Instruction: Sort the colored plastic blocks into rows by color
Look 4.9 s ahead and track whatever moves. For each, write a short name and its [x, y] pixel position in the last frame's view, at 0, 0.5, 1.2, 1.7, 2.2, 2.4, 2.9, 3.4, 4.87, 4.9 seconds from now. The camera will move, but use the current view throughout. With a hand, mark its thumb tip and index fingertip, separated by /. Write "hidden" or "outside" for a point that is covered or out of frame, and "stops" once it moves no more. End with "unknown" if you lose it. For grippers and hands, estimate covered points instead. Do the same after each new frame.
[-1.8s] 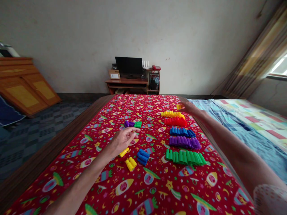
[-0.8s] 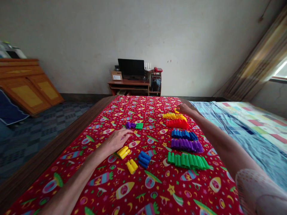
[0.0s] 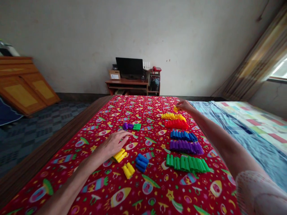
yellow plastic block: [175, 109] [178, 114] [179, 114] [180, 114] [183, 117] stops
right hand: [177, 106]/[176, 107] [180, 111]/[177, 111] unknown

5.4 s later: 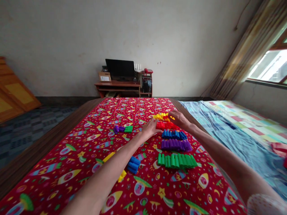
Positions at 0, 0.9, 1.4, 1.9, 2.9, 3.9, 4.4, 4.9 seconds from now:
yellow plastic block: [172, 118] [172, 118] [172, 118] [172, 118] [173, 116] [171, 110] [172, 119] hidden
left hand: [162, 130]/[159, 121] [164, 128]/[162, 119] [164, 128]/[163, 120] [162, 127]/[161, 119] [128, 141]/[133, 140] [128, 142]/[133, 141] [128, 142]/[133, 141] [111, 134]/[116, 131]
right hand: [169, 117]/[169, 120] [172, 122]/[172, 125] [171, 124]/[171, 127] [175, 112]/[174, 113] [173, 112]/[172, 110] [170, 112]/[170, 109] [167, 114]/[167, 111] unknown

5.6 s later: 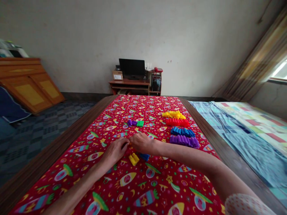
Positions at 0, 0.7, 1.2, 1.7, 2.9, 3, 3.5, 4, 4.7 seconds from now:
yellow plastic block: [129, 143] [186, 110] [182, 114] [182, 116] hidden hidden hidden hidden hidden
green plastic block: [140, 124] [140, 124] [140, 124] [140, 124] [170, 138] [169, 141] [172, 150] [170, 152] [170, 152]
left hand: [128, 143]/[129, 145] [126, 144]/[129, 145] [126, 144]/[128, 145] [125, 139]/[128, 139] [164, 148]/[165, 134] [170, 149]/[171, 136] [169, 154]/[172, 145] [157, 152]/[161, 141] [139, 157]/[144, 146]
right hand: [132, 145]/[133, 146] [186, 112]/[184, 104] [184, 116]/[178, 107] [181, 108]/[178, 107] [166, 141]/[166, 138] [165, 145]/[165, 140] [183, 130]/[180, 130] [185, 131]/[180, 131] [164, 155]/[160, 155]

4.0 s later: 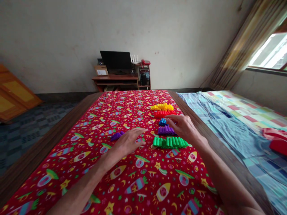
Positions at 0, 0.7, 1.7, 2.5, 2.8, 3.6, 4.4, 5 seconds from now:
blue plastic block: [133, 144] [133, 144] [138, 145] [171, 115] [177, 118] [175, 120] stops
blue plastic block: [131, 148] [131, 148] [134, 148] [134, 148] [135, 150] [139, 145] [141, 153] [162, 122]
left hand: [144, 144]/[148, 133] [128, 151]/[132, 141] [139, 153]/[139, 139] [130, 149]/[137, 142] [131, 153]/[138, 146] [137, 148]/[136, 136] [137, 149]/[140, 138] [129, 147]/[133, 142]
right hand: [167, 121]/[164, 121] [149, 146]/[146, 146] [137, 153]/[136, 144] [172, 120]/[169, 111] [179, 121]/[175, 115] [160, 130]/[154, 123] [142, 161]/[131, 147] [157, 127]/[158, 121]

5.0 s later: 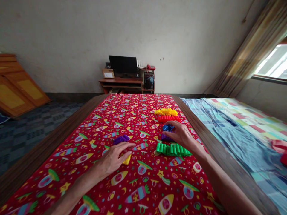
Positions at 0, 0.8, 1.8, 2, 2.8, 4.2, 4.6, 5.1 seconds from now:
yellow plastic block: [127, 159] hidden [127, 159] [130, 159] [150, 148] [174, 110] stops
blue plastic block: [168, 128] [145, 163] [179, 127] hidden hidden hidden hidden hidden
left hand: [133, 152]/[137, 146] [143, 156]/[142, 163] [127, 162]/[134, 153] [130, 164]/[136, 153] [141, 154]/[144, 146] [121, 144]/[126, 138] stops
right hand: [163, 133]/[163, 127] [144, 170]/[137, 158] [179, 124]/[174, 121] [171, 130]/[167, 127] [154, 154]/[145, 142] [177, 110]/[170, 105] [178, 108]/[174, 104] [176, 113]/[172, 109]

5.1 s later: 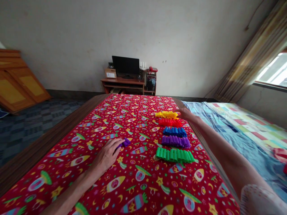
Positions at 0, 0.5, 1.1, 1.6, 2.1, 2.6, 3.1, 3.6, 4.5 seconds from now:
purple plastic block: [126, 143] [126, 143] [126, 143] [144, 137] [158, 132] [169, 129] [166, 140] stops
purple plastic block: [121, 145] [121, 145] [120, 145] [113, 145] [113, 147] [115, 146] [116, 146] [125, 146] [142, 179]
left hand: [120, 147]/[125, 142] [120, 147]/[125, 141] [122, 146]/[125, 138] [116, 144]/[116, 137] [118, 144]/[119, 139] [118, 148]/[119, 141] [119, 147]/[119, 142] [127, 148]/[123, 132] [141, 164]/[139, 174]
right hand: [178, 116]/[173, 112] [176, 115]/[172, 114] [163, 121]/[161, 124] [125, 148]/[121, 148] unknown

